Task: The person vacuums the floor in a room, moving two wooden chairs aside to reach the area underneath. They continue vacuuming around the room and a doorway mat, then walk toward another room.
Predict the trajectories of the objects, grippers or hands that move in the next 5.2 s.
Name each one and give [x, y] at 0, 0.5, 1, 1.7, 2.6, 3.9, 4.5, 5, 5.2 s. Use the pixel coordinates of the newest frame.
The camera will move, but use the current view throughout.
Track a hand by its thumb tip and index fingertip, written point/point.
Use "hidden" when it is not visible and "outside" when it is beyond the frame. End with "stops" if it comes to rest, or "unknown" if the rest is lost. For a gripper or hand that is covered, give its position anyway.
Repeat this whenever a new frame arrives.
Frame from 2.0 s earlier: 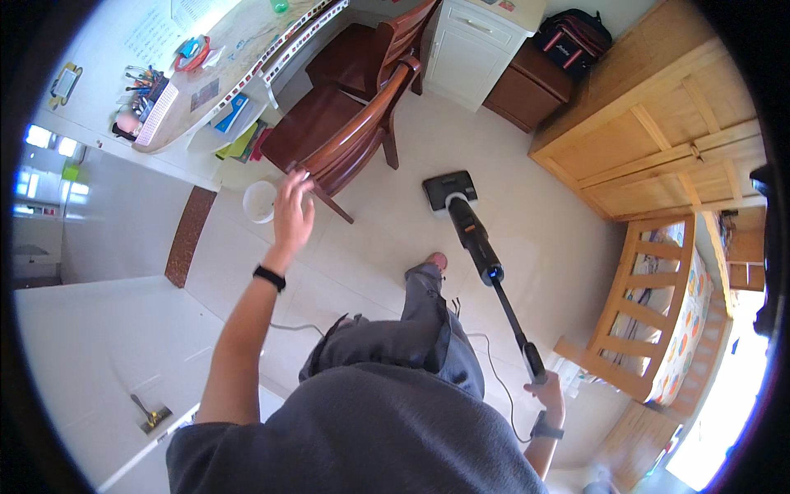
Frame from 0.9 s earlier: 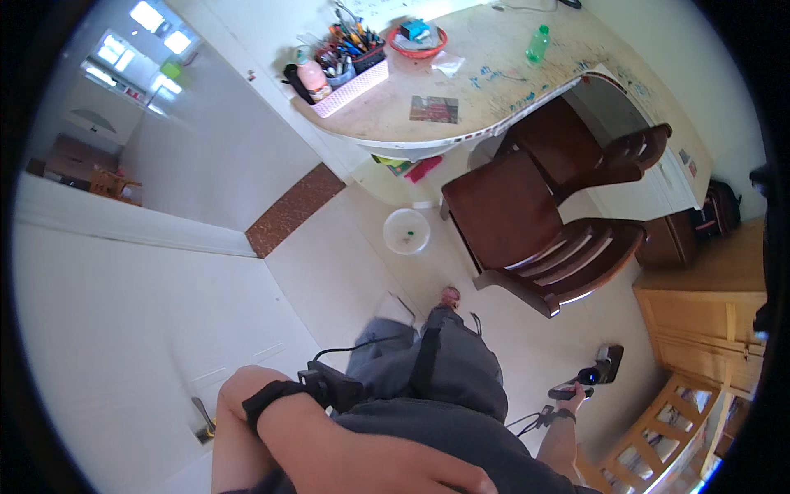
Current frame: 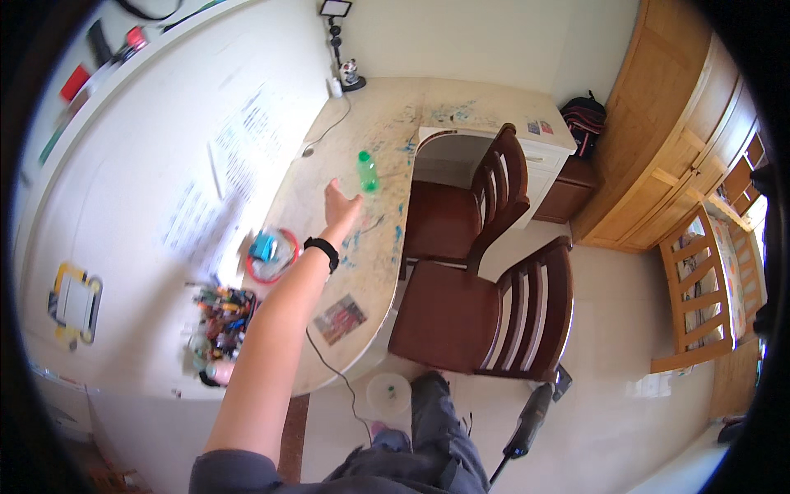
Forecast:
black upright vacuum cleaner: [528, 424] [554, 384] [555, 385] [450, 478] [542, 384] [454, 480] [559, 423] outside outside
green plastic bottle: [368, 172] [367, 167] [344, 381] [264, 477] [245, 448] [230, 433] [219, 453] [254, 422] [254, 418]
left hand: [360, 196]/[334, 180] [377, 173]/[363, 166] [353, 400]/[356, 368] [271, 481]/[268, 473] [254, 459]/[246, 445] [239, 442]/[239, 436] [227, 455]/[226, 449] [252, 432]/[256, 426] [252, 426]/[255, 421]
right hand: [486, 483]/[486, 485] [471, 488]/[466, 493] [522, 439]/[519, 442] [456, 493]/outside [524, 433]/[522, 440] outside [515, 460]/[513, 465] outside outside

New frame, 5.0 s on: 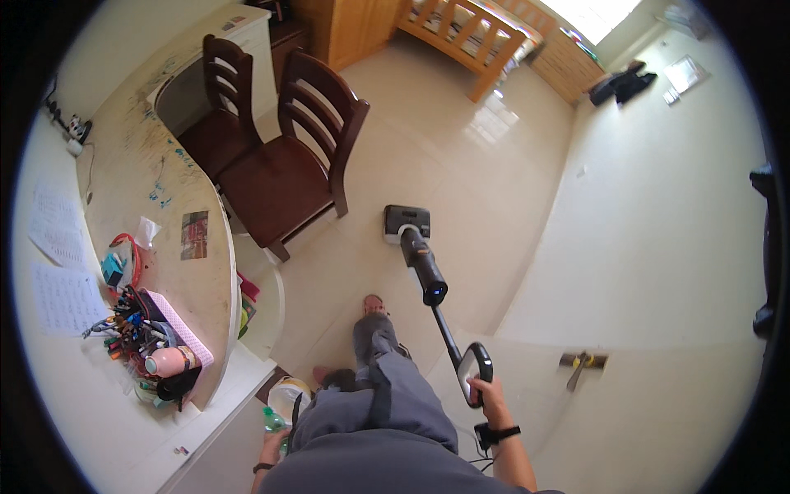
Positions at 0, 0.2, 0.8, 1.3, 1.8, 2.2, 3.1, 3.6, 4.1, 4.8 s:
black upright vacuum cleaner: [426, 272] [421, 329] [436, 249] [458, 170] [445, 252] [439, 307] [416, 151] [405, 250] [410, 382] [414, 286]
green plastic bottle: [275, 425] [273, 423] [277, 447] [325, 488] [288, 420] [288, 415] [353, 483] [307, 447] [286, 431] outside
left hand: [286, 433]/[282, 427] [281, 432]/[278, 426] [291, 450]/[285, 447] [337, 482]/[330, 482] [301, 424]/[290, 416] [300, 421]/[291, 413] [362, 475]/[352, 479] [319, 449]/[308, 443] [297, 437]/[290, 428] outside
right hand: [469, 380]/[475, 389] [461, 444]/[466, 451] [444, 331]/[449, 341] [460, 212]/[463, 217] [476, 343]/[480, 348] [510, 406]/[514, 413] [443, 186]/[447, 190] [462, 329]/[465, 335] [498, 464]/[504, 468] [450, 322]/[455, 329]

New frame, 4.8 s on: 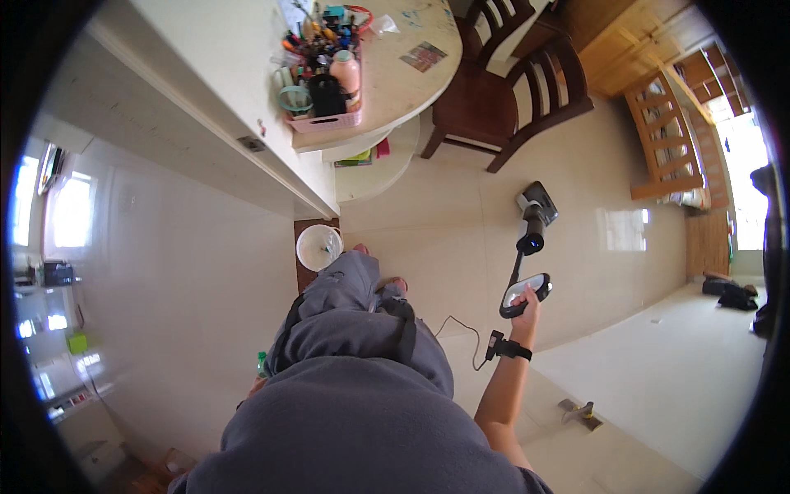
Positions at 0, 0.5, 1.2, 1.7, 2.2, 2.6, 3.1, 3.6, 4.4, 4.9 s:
black upright vacuum cleaner: [533, 233] [493, 239] [352, 324] [436, 266] [408, 248] [298, 310] [283, 325] [336, 253] [240, 306] [234, 300]
green plastic bottle: [263, 367] [226, 310] [216, 262] [194, 311] [175, 273] [183, 247] [182, 255] [167, 302] [169, 247] [163, 273]
left hand: [271, 375]/[266, 369] [233, 319]/[230, 312] [217, 273]/[219, 264] [200, 319]/[197, 313] [180, 280]/[180, 274] [184, 256]/[187, 249] [183, 265]/[186, 258] [172, 313]/[171, 307] [170, 258]/[173, 248] [162, 285]/[165, 274]
right hand: [530, 284]/[529, 293] [456, 287]/[457, 294] [302, 441]/[300, 448] [412, 354]/[408, 364] [358, 296]/[354, 304] [237, 408]/[237, 412] [263, 433]/[263, 439] [305, 330]/[303, 342] [210, 406]/[213, 415] [212, 386]/[209, 397]

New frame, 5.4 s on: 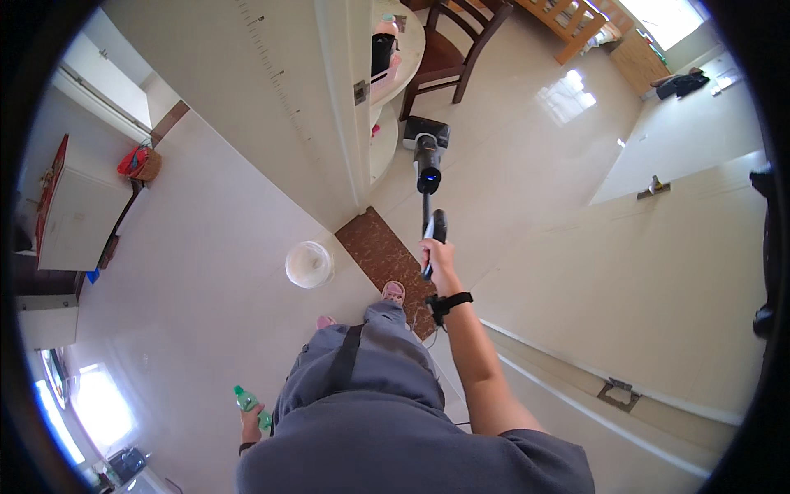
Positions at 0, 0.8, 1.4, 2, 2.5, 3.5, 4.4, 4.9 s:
black upright vacuum cleaner: [428, 168] [395, 321] [423, 225] [456, 182] [392, 313] [485, 203] [431, 295] [415, 333]
green plastic bottle: [252, 406] [231, 320] [239, 359] [242, 349] [231, 289] [238, 329] [242, 305] [248, 308]
left hand: [259, 404]/[251, 400] [241, 329]/[238, 320] [250, 365]/[245, 358] [254, 356]/[250, 352] [238, 294]/[236, 290] [248, 336]/[239, 326] [248, 314]/[243, 302] [254, 319]/[250, 304]
right hand: [422, 243]/[425, 250] [399, 458]/[404, 465] [440, 315]/[445, 333] [447, 265]/[447, 274] [358, 452]/[359, 455] [470, 276]/[469, 283] [399, 425]/[396, 431] [399, 447]/[393, 457]

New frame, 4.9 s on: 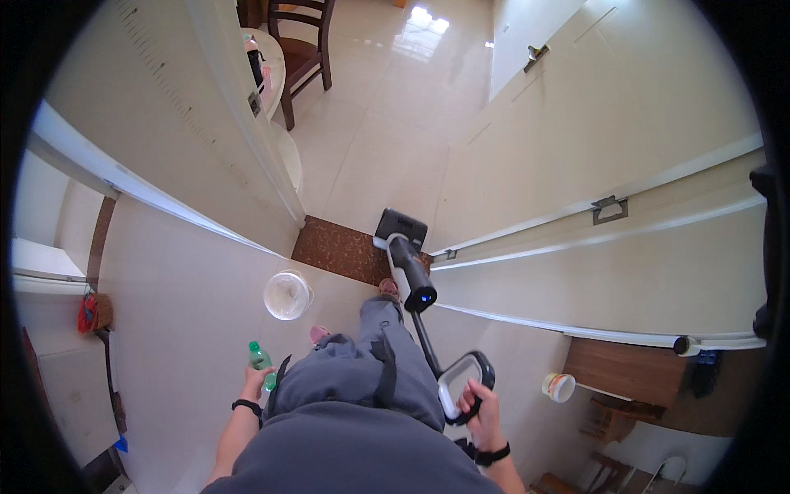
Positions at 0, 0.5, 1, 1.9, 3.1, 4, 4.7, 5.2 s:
black upright vacuum cleaner: [412, 277] [450, 176] [436, 191] [403, 304] [419, 232] [416, 307] [383, 180] [363, 283]
green plastic bottle: [262, 364] [277, 409] [272, 402] [262, 371] [246, 371] [252, 386] [265, 437] [264, 403]
left hand: [273, 370]/[261, 360] [287, 407]/[277, 404] [283, 402]/[276, 400] [271, 375]/[262, 368] [254, 370]/[250, 369] [263, 392]/[258, 389] [272, 434]/[267, 433] [275, 406]/[269, 402]
right hand: [471, 380]/[473, 393] [461, 241]/[466, 248] [448, 265]/[452, 272] [486, 416]/[494, 423] [431, 332]/[435, 340] [485, 409]/[492, 413] [383, 238]/[388, 245] [424, 405]/[428, 409]

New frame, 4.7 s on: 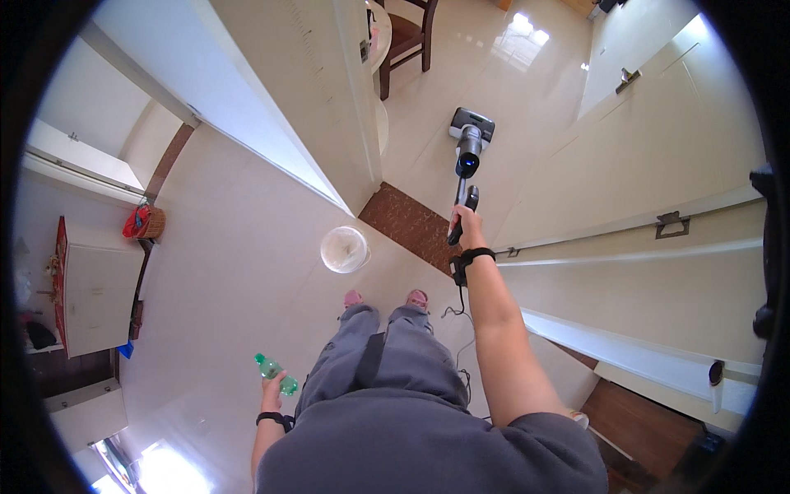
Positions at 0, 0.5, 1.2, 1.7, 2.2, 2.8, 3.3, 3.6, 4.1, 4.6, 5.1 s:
black upright vacuum cleaner: [468, 154] [427, 244] [427, 227] [448, 133] [447, 142] [433, 284] [433, 251] [428, 207] [427, 258] [406, 313] [431, 174]
green plastic bottle: [275, 374] [288, 342] [291, 323] [294, 383] [295, 406] [254, 278] [267, 342] [273, 376] [276, 370] [282, 345] [266, 386]
left hand: [284, 374]/[279, 372] [297, 348]/[292, 343] [299, 331]/[293, 323] [307, 387]/[304, 386] [306, 401]/[302, 399] [262, 285]/[259, 280] [277, 346]/[271, 343] [283, 379]/[275, 373] [283, 371]/[280, 369] [290, 350]/[285, 342] [276, 385]/[274, 384]
right hand: [456, 209]/[459, 217] [448, 382]/[451, 388] [457, 355]/[466, 365] [456, 200]/[461, 206] [450, 224]/[453, 229] [481, 436]/[490, 438] [507, 367]/[516, 370] [475, 304]/[483, 311] [464, 375]/[471, 381] [435, 433]/[441, 443] [454, 246]/[457, 232]

